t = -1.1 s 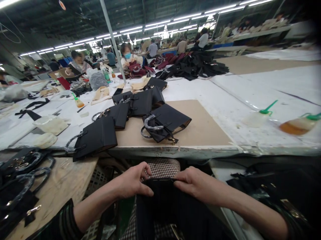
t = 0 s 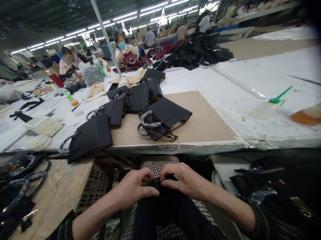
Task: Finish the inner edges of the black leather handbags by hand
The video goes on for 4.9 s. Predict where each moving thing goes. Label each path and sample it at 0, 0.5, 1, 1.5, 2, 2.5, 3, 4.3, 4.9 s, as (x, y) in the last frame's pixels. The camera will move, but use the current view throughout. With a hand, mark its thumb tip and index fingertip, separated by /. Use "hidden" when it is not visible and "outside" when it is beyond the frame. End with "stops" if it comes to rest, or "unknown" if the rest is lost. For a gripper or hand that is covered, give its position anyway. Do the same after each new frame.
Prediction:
black leather handbag: (163, 210) (161, 207) (162, 205) (168, 205) (169, 203) (168, 207) (168, 212) (164, 208) (167, 214)
left hand: (158, 195)/(155, 184) (157, 189)/(153, 183) (157, 189)/(157, 182) (162, 184)/(161, 188) (163, 181)/(164, 186) (160, 182)/(161, 178) (158, 186)/(159, 183) (156, 184)/(151, 180) (158, 187)/(160, 189)
right hand: (163, 184)/(163, 184) (165, 180)/(164, 182) (164, 178)/(165, 181) (169, 184)/(165, 179) (169, 180)/(168, 185) (168, 181)/(169, 188) (168, 183)/(168, 189) (167, 181)/(165, 183) (169, 189)/(168, 191)

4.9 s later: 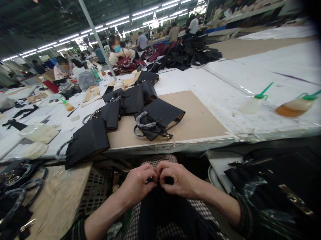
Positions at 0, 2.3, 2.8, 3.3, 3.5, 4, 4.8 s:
black leather handbag: (163, 210) hidden hidden (155, 201) (164, 212) (166, 207) (168, 202)

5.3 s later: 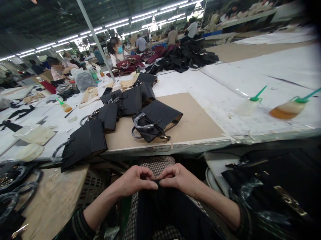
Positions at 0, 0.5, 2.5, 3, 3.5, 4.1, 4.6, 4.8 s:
black leather handbag: (165, 211) (169, 209) outside (190, 210) (163, 210) (146, 222) (128, 221) (129, 217)
left hand: (158, 187)/(156, 185) (157, 185)/(157, 189) (155, 197)/(147, 204) (144, 214)/(142, 181) (138, 231)/(137, 229) (132, 226)/(131, 227) (109, 221)/(116, 220) (109, 218)/(116, 223)
right hand: (161, 185)/(159, 184) (170, 187)/(174, 192) (154, 205)/(158, 206) unknown

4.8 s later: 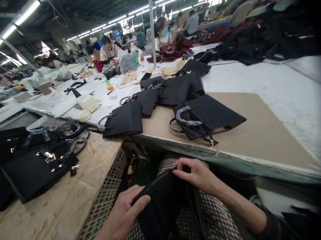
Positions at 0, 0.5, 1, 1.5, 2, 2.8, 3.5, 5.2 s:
black leather handbag: (167, 203) (167, 204) (172, 203) (177, 203) (183, 208) (192, 208) (196, 218) (212, 215)
left hand: (149, 195)/(153, 201) (152, 194)/(155, 195) (158, 185)/(160, 188) (171, 177)/(175, 177) (184, 180)/(188, 185) (186, 182)/(185, 188) (196, 179)/(190, 183) (202, 195)/(194, 191)
right hand: (175, 171)/(182, 175) (178, 171)/(185, 177) (182, 173)/(188, 179) (183, 174)/(189, 180) (189, 179)/(195, 183) (201, 180)/(210, 188) (226, 185)/(220, 165) unknown

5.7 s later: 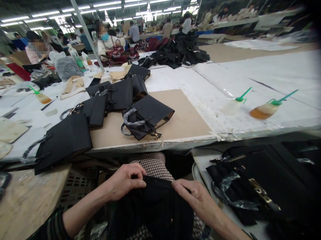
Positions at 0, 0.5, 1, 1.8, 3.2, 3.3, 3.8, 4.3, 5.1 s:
black leather handbag: (153, 208) (153, 207) (150, 209) (144, 219) (149, 222) (149, 224) (146, 214) (146, 213) (147, 211)
left hand: (147, 184)/(140, 187) (148, 189)/(142, 191) (148, 181)/(141, 191) (146, 190)/(148, 188) (147, 203)/(145, 211) (147, 206)/(147, 214) (145, 193)/(146, 195) (147, 189)/(144, 194) (146, 183)/(142, 186)
right hand: (174, 183)/(179, 200) (175, 182)/(175, 195) (169, 183)/(163, 191) (164, 194)/(155, 187) (164, 192)/(155, 185) (164, 194)/(154, 186) (165, 191)/(157, 184) (165, 188)/(157, 183) (165, 187)/(161, 190)

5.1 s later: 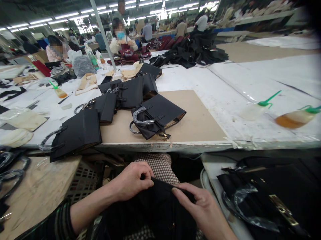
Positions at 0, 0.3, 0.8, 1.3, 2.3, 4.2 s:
black leather handbag: (153, 212) (154, 212) (156, 212) (153, 211) (145, 207) (181, 202)
left hand: (153, 183)/(149, 186) (154, 182)/(149, 186) (155, 183)/(150, 184) (148, 185)/(147, 180) (135, 183)/(134, 178) (139, 199)/(147, 188)
right hand: (173, 190)/(168, 193) (174, 189)/(172, 196) (174, 188)/(177, 200) (160, 187)/(170, 195) (152, 185)/(147, 191) (162, 189)/(160, 187)

